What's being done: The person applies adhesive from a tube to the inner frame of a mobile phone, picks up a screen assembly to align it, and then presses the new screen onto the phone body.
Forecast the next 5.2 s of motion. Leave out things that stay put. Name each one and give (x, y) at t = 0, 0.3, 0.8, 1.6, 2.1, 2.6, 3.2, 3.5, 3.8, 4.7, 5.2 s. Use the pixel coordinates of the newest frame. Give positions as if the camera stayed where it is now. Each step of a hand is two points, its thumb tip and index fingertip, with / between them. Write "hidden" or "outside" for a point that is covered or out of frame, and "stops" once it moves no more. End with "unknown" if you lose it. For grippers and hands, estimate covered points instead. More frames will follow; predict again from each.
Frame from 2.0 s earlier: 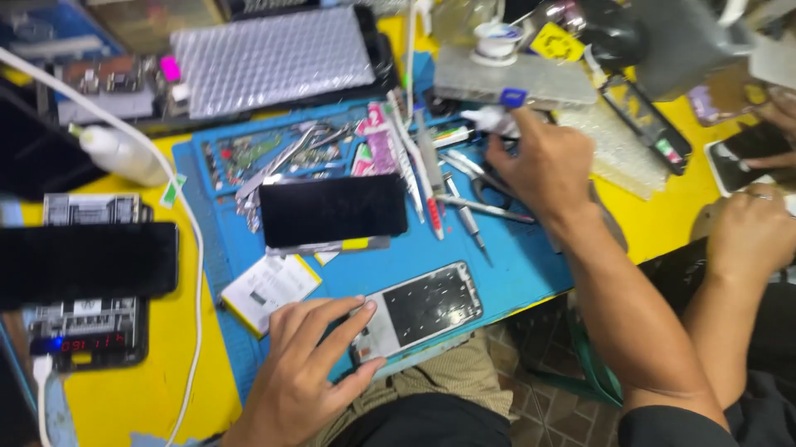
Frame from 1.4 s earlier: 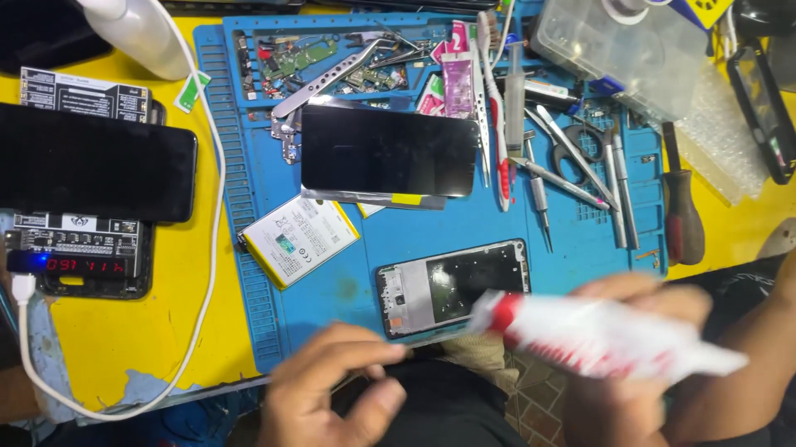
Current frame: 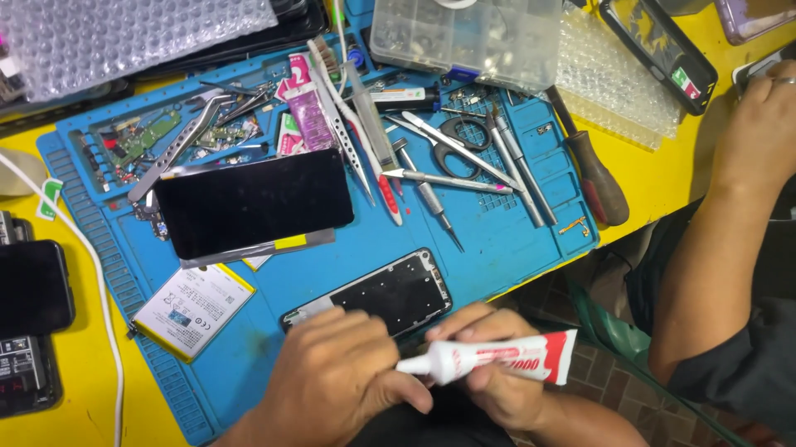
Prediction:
red and white glue tube: (495, 359) (545, 310) (541, 307) (475, 385) (446, 371) (381, 363) (378, 365) (376, 364) (372, 363) (351, 376) (354, 376)
small white glue cap: (408, 365) (470, 301) (331, 249) stops
left hand: (433, 397)/(373, 382) (468, 300)/(435, 314) (472, 328)/(481, 299) (312, 416)/outside (294, 406)/(270, 402) (287, 384)/(256, 405) (249, 386)/(257, 412) (265, 383)/(261, 408) (274, 387)/(270, 402) (280, 380)/(259, 404) (282, 380)/(260, 402)
right hand: (476, 377)/(465, 339) (539, 313)/(520, 285) (528, 303)/(506, 286) (450, 414)/(444, 374) (415, 386)/(416, 352) (361, 372)/(347, 340) (363, 367)/(352, 340) (363, 373)/(350, 341) (359, 375)/(347, 344) (342, 383)/(334, 352) (344, 383)/(333, 353)

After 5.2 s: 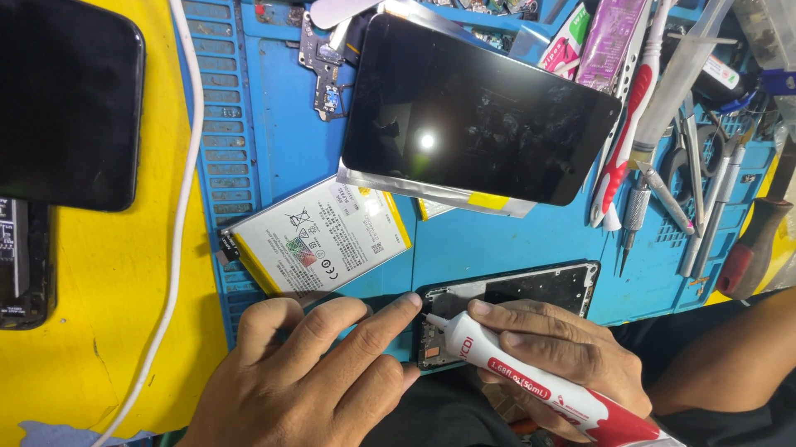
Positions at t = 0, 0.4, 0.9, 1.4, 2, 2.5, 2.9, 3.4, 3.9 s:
red and white glue tube: (547, 390) (549, 395) (541, 399) (535, 408) (528, 414) (535, 407) (552, 387) (564, 365) (579, 361)
left hand: (424, 357)/(378, 375) (427, 357)/(379, 373) (409, 348)/(371, 381) (394, 346)/(371, 376) (386, 346)/(398, 356) (404, 351)/(434, 328) (396, 359)/(433, 324) (437, 321)/(440, 323) (433, 306)/(439, 321)
right hand: (514, 387)/(503, 343) (507, 390)/(502, 343) (493, 394)/(499, 353) (478, 402)/(489, 364) (500, 416)/(492, 372) (497, 416)/(489, 373) (498, 399)/(491, 360) (519, 389)/(493, 335) (529, 389)/(514, 306)

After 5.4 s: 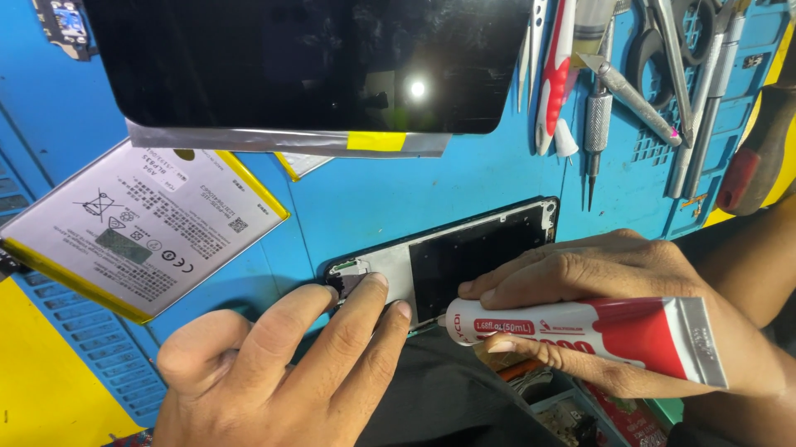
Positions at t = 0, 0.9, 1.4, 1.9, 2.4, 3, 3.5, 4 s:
red and white glue tube: (575, 332) (615, 321) (642, 311) (674, 303) (715, 318) (476, 375) (449, 373) (449, 356)
left hand: (386, 306)/(392, 321) (346, 347)/(385, 327) (355, 354)/(376, 323) (344, 361)/(360, 318) (327, 334)/(358, 310) (406, 392)/(380, 316) (406, 396)/(379, 318) (402, 391)/(373, 302)
right hand: (513, 360)/(486, 303) (550, 346)/(520, 288) (597, 328)/(550, 270) (638, 317)/(578, 261) (644, 336)/(623, 272) (405, 360)/(423, 320) (431, 417)/(420, 320) (433, 377)/(431, 312)

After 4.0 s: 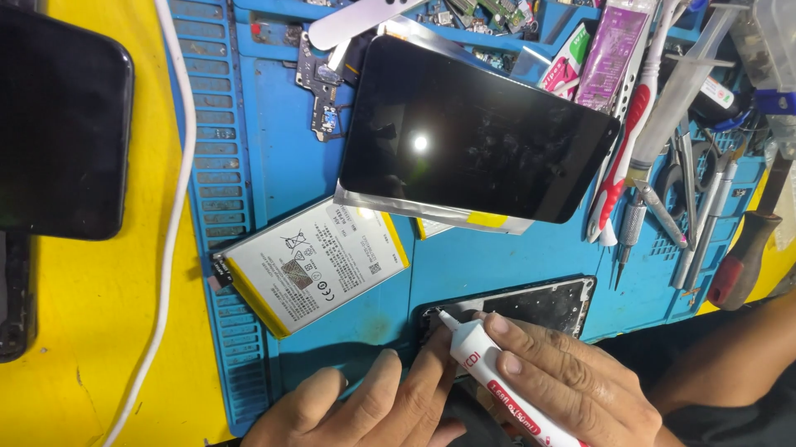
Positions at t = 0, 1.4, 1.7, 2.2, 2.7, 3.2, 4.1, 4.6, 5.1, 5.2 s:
red and white glue tube: (516, 400) (576, 390) (587, 386) (602, 387) (601, 380) (609, 378) (621, 375) (627, 378) (634, 381) (634, 385)
left hand: (469, 428)/(451, 345) (433, 328)/(457, 323) (435, 325)/(429, 334) (413, 373)/(432, 334) (415, 378)/(422, 334) (424, 386)/(418, 330) (398, 373)/(404, 333) (398, 363)/(405, 331) stops
right hand: (500, 418)/(501, 360) (585, 419)/(549, 341) (587, 416)/(560, 336) (559, 370)/(576, 330) (553, 362)/(573, 320) (552, 356)/(581, 312) (573, 361)/(599, 313) (573, 359)/(604, 310) (606, 374)/(608, 317) (580, 362)/(608, 316)

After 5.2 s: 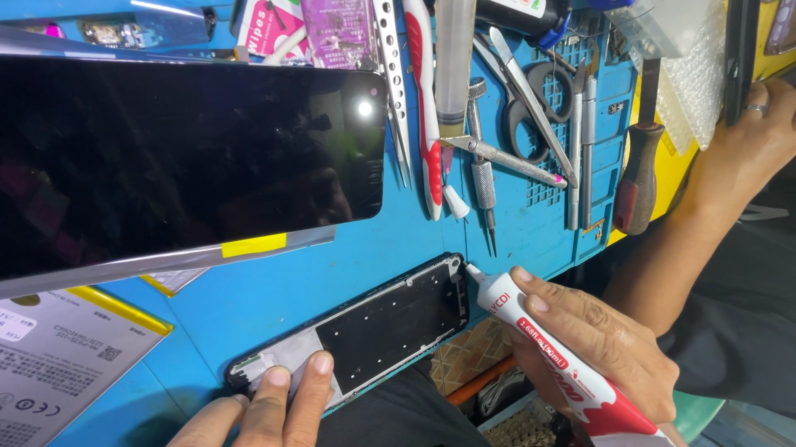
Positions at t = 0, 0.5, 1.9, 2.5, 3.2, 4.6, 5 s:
red and white glue tube: (566, 366) (564, 377) (622, 356) (554, 386) (561, 387) (559, 403) (441, 393)
left hand: (322, 406)/(320, 364) (330, 411)/(320, 362) outside/(263, 412) (371, 435)/(354, 351) (365, 430)/(349, 347) (370, 424)/(354, 350) outside
right hand: (514, 348)/(529, 298) (529, 365)/(526, 312) (569, 329)/(573, 302) (501, 353)/(516, 310) (505, 356)/(522, 323) (505, 401)/(510, 356) (437, 424)/(394, 398)

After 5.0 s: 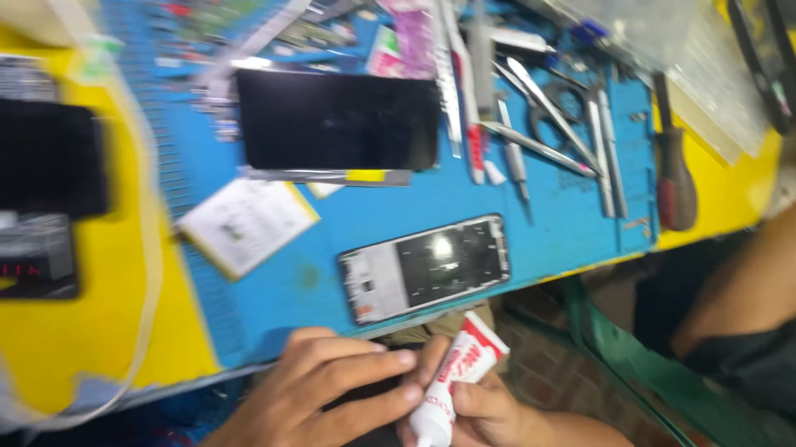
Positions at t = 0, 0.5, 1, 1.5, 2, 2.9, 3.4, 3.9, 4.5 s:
red and white glue tube: (456, 379) outside (351, 80) (322, 118) (298, 145) (290, 161) (292, 169) (259, 178) (271, 92)
small white glue cap: (494, 173) (494, 173) (468, 165) (499, 90) (408, 99) (371, 119) (341, 156) (316, 157) hidden
left hand: (371, 431)/(408, 393) outside/(58, 430) (370, 117)/(317, 81) (347, 140)/(283, 117) (316, 152)/(277, 125) (315, 129)/(271, 158) (322, 153)/(286, 165) (304, 185)/(273, 165) (285, 134)/(251, 34)
right hand: (450, 397)/(419, 384) outside (461, 180)/(460, 165) (497, 109)/(482, 70) (409, 96)/(409, 77) (377, 126)/(372, 106) (334, 164)/(350, 145) (318, 151)/(338, 164) (376, 48)/(380, 111)

